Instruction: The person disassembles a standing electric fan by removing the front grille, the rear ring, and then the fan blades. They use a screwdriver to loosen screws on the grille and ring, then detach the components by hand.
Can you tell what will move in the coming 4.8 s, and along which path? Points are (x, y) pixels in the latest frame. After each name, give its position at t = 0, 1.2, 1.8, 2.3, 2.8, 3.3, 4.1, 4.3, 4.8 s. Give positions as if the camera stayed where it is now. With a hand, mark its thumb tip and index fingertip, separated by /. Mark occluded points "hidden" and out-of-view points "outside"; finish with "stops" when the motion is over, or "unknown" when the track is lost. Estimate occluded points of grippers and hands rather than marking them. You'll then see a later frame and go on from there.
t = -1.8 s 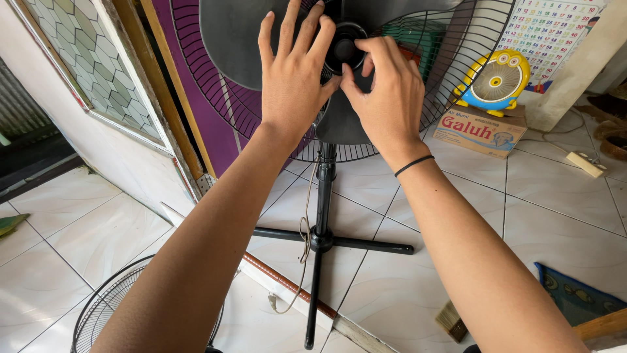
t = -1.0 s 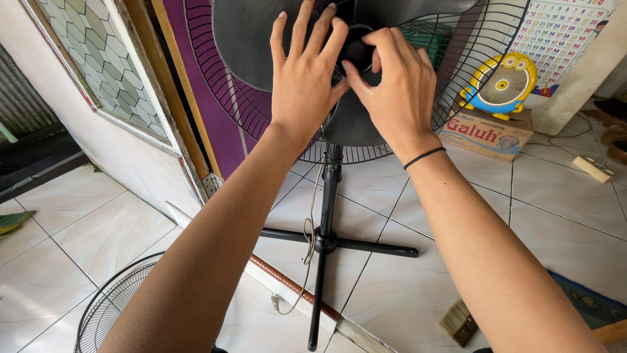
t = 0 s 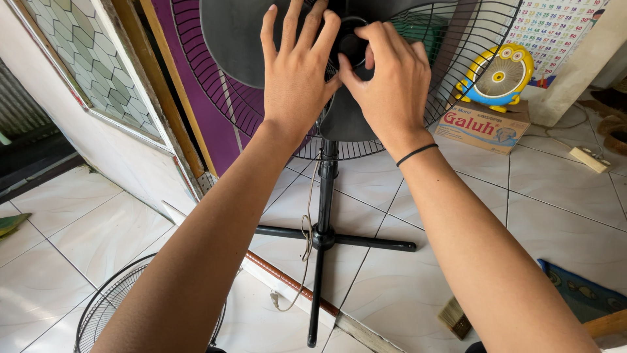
left hand: (342, 65)/(331, 15) (332, 72)/(326, 12) (328, 76)/(325, 15) (330, 75)/(327, 14) (331, 74)/(326, 13) stops

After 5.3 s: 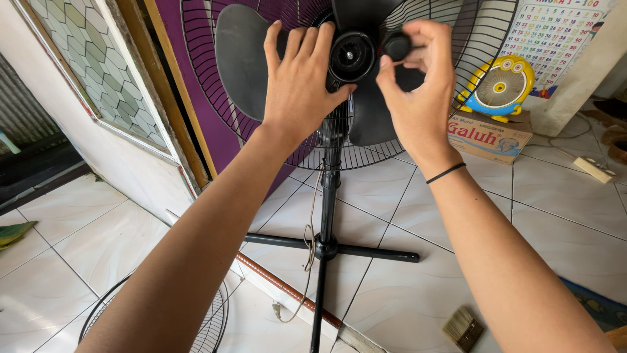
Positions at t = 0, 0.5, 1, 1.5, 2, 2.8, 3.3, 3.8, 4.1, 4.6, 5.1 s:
dark three-blade fan propeller: (350, 57) (349, 57) (350, 56) (352, 58) (350, 58) (352, 61) (355, 66) (354, 113) (347, 153) (331, 205) (317, 217)
small black blade cap nut: (397, 46) (412, 44) (398, 45) (395, 42) (396, 42) (397, 45) (400, 50) (401, 101) (392, 142) (368, 196) (351, 210)
left hand: (350, 85)/(329, 27) (341, 57)/(331, 28) (341, 61)/(336, 31) (343, 64)/(333, 34) (342, 63)/(334, 30) (343, 63)/(336, 32) (344, 68)/(337, 34) (344, 113)/(340, 94) (344, 156)/(339, 137) (332, 227)/(314, 180) (315, 237)/(330, 193)
right hand: (384, 61)/(405, 32) (389, 38)/(390, 43) (357, 64)/(371, 50) (356, 63)/(375, 54) (355, 63)/(379, 53) (360, 63)/(378, 55) (361, 67)/(381, 59) (364, 111)/(378, 107) (357, 150)/(370, 149) (340, 202)/(349, 199) (327, 219)/(340, 213)

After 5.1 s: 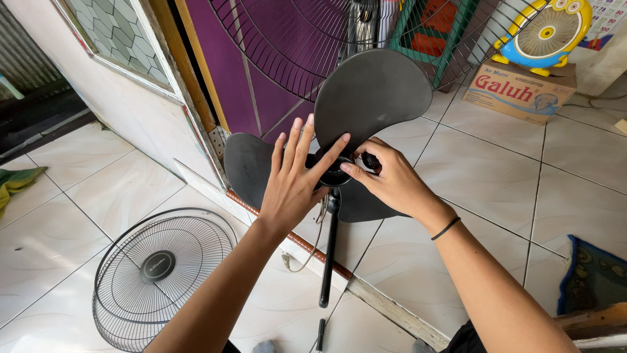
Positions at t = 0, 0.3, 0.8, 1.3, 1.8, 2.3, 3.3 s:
dark three-blade fan propeller: (333, 167) (331, 173) (314, 183) (262, 191) (212, 209) (182, 225) (188, 231)
small black blade cap nut: (370, 160) (368, 167) (347, 178) (301, 173) (281, 166) (256, 176) (265, 174)
left hand: (329, 189)/(348, 140) (327, 198)/(345, 148) (310, 206)/(326, 158) (263, 214)/(266, 162) (222, 230)/(212, 180) (195, 246)/(178, 200) (201, 246)/(182, 208)
right hand: (344, 168)/(358, 164) (341, 173)/(355, 170) (322, 185)/(333, 178) (295, 180)/(289, 165) (274, 175)/(275, 162) (255, 184)/(257, 172) (255, 177)/(259, 166)

